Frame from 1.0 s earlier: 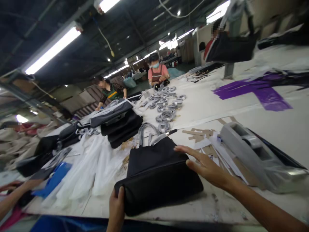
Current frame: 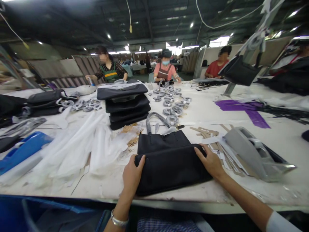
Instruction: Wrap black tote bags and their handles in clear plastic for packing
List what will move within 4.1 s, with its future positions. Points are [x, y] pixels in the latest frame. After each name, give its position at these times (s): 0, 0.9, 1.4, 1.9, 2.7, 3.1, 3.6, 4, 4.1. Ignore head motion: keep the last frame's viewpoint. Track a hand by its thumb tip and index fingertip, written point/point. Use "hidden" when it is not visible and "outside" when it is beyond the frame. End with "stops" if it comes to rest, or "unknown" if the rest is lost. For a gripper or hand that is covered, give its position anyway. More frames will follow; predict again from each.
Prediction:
black tote bag: [171, 162] [169, 155] [172, 157] [175, 160] [175, 165] [176, 162] [166, 150] [171, 164] [171, 164]
clear plastic strip: hidden hidden [97, 149] [120, 92] [162, 135] [157, 131] hidden hidden hidden
left hand: [143, 156]/[139, 156] [171, 172]/[166, 157] unknown
right hand: [195, 148]/[197, 145] [125, 146]/[124, 143] [97, 150]/[102, 143] [154, 116]/[152, 109] [191, 148]/[184, 147] [185, 149]/[183, 149] [184, 157]/[182, 151] [185, 145]/[183, 145] [189, 142]/[186, 143]

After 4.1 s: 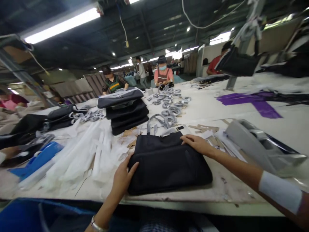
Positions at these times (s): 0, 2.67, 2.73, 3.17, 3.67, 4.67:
black tote bag: [167, 163] [161, 147] [164, 152] [164, 166] [168, 169] [168, 169]
clear plastic strip: hidden [128, 100] [127, 109] hidden hidden [115, 144]
left hand: [137, 161]/[133, 152] [146, 147]/[158, 139] [150, 151]/[161, 144] [163, 172]/[170, 167] [125, 167]/[123, 163] [123, 156]/[126, 154]
right hand: [183, 139]/[182, 141] [154, 143]/[151, 133] [155, 148]/[152, 139] [158, 165]/[153, 156] [159, 172]/[154, 159] [159, 174]/[151, 161]

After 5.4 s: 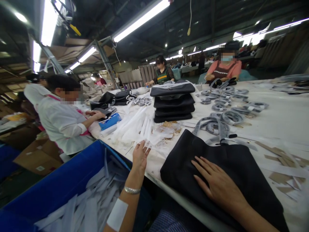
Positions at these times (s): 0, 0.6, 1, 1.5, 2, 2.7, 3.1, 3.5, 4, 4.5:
clear plastic strip: [146, 139] [145, 136] [161, 140] [184, 159] [182, 159] [182, 159] [189, 147] [228, 180] [215, 171] [213, 172]
left hand: [145, 140]/[144, 142] [144, 138]/[141, 141] [160, 138]/[161, 134] [202, 167]/[205, 161] [201, 167]/[205, 161] [200, 165]/[203, 159] [189, 155]/[190, 151] [182, 153]/[185, 151] [197, 159]/[201, 155] [199, 164]/[204, 162]
right hand: [196, 176]/[192, 161] [197, 177]/[192, 162] [197, 178]/[191, 163] [286, 201]/[273, 194] unknown

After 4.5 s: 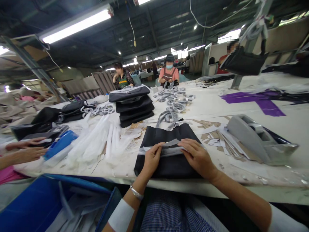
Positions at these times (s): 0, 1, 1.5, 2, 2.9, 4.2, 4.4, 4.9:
left hand: [161, 147]/[165, 144] [168, 154]/[175, 151] [175, 164]/[178, 152] [173, 164]/[178, 152] stops
right hand: [182, 152]/[176, 147] [185, 149]/[175, 148] [195, 159]/[186, 155] unknown

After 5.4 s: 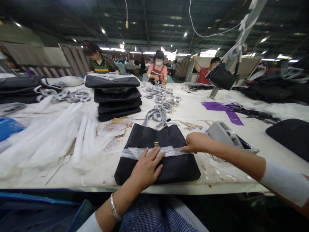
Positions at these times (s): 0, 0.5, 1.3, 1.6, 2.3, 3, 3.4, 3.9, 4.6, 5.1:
black tote bag: [156, 155] [156, 155] [161, 154] [163, 151] [162, 140] [161, 134] [160, 135] [162, 126] [163, 129] [165, 120]
clear plastic strip: [158, 152] [158, 152] [161, 151] [162, 148] [157, 151] [154, 144] hidden hidden hidden [159, 131]
left hand: [162, 166]/[166, 153] [154, 166]/[154, 151] [155, 168]/[155, 152] [149, 138]/[151, 133] [151, 117]/[151, 122] [159, 108]/[157, 112] [159, 105]/[157, 108] [164, 88]/[164, 98] [168, 92]/[164, 95] [163, 87]/[159, 94]
right hand: [181, 149]/[193, 151] [175, 171]/[169, 153] [178, 162]/[172, 150] [177, 136]/[172, 133] [179, 130]/[178, 125] [174, 111]/[173, 109] [161, 107]/[163, 108] [171, 93]/[168, 99] [169, 94]/[167, 94] [158, 121]/[159, 118]

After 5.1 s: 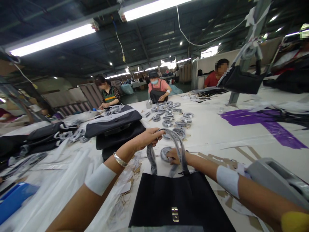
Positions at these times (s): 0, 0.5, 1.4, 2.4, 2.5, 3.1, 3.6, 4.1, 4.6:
black tote bag: [178, 205] [179, 222] outside outside outside outside outside outside outside
clear plastic strip: [171, 229] outside outside outside outside outside outside outside outside
coiled plastic-wrapped strap: [168, 155] [194, 137] [186, 169] [189, 173] [187, 172] [179, 175] [175, 171] [183, 175] [186, 175]
brown cardboard strip: hidden hidden hidden hidden hidden [208, 159] [209, 152] [189, 181] [191, 186]
left hand: [166, 132]/[163, 137] [167, 134]/[164, 140] [177, 175]/[179, 164] [180, 185]/[179, 169] [178, 185]/[175, 168] [170, 180]/[170, 167] [166, 168]/[169, 163] [176, 176]/[177, 165] [178, 181]/[179, 170]
right hand: [170, 164]/[171, 159] [195, 141]/[193, 143] [187, 182]/[186, 174] [189, 185]/[185, 177] [189, 188]/[182, 177] [211, 161]/[214, 161] [214, 156]/[210, 154] [190, 185]/[190, 186] [189, 193]/[178, 181]

